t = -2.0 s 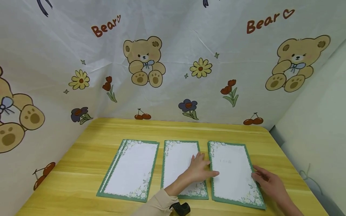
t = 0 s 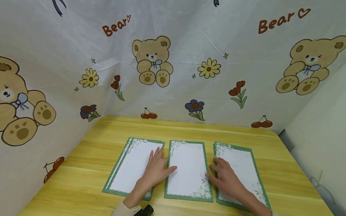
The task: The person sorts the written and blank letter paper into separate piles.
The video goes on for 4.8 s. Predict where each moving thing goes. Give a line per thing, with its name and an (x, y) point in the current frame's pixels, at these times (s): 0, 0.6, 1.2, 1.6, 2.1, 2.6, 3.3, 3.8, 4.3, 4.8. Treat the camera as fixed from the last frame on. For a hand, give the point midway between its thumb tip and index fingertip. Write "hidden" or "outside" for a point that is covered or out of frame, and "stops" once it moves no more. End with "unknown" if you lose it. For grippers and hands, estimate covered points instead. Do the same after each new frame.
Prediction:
blank green-bordered letter paper: (188, 169) (188, 169) (189, 167) (190, 167) (187, 157) (172, 155) (143, 166) (140, 169) stops
left hand: (174, 165) (175, 167) (175, 163) (176, 161) (168, 155) (153, 152) (127, 159) (124, 161) (125, 158) (153, 154)
right hand: (210, 171) (209, 171) (209, 169) (210, 165) (211, 159) (195, 158) (166, 163) (162, 167) (166, 165) (194, 156)

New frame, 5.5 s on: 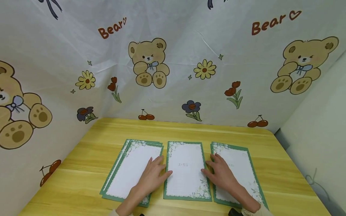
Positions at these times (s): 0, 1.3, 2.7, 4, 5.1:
written green-bordered letter paper: (187, 169) (186, 161) (233, 166) (236, 175) (234, 174)
left hand: (171, 170) (169, 161) (214, 168) (220, 181) (176, 160)
right hand: (207, 167) (207, 159) (257, 166) (261, 174) (205, 161)

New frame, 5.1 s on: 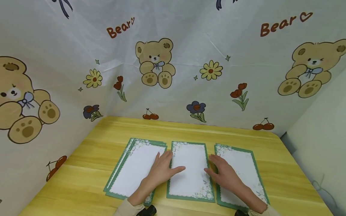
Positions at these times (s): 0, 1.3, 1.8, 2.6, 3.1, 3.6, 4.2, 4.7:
blank green-bordered letter paper: (190, 170) (190, 170) (192, 169) (191, 164) (191, 165) (189, 158) (164, 148) (142, 165)
left hand: (180, 160) (178, 165) (177, 160) (175, 159) (174, 157) (171, 150) (149, 138) (130, 150)
right hand: (210, 163) (210, 167) (209, 166) (211, 166) (214, 162) (212, 154) (189, 152) (165, 168)

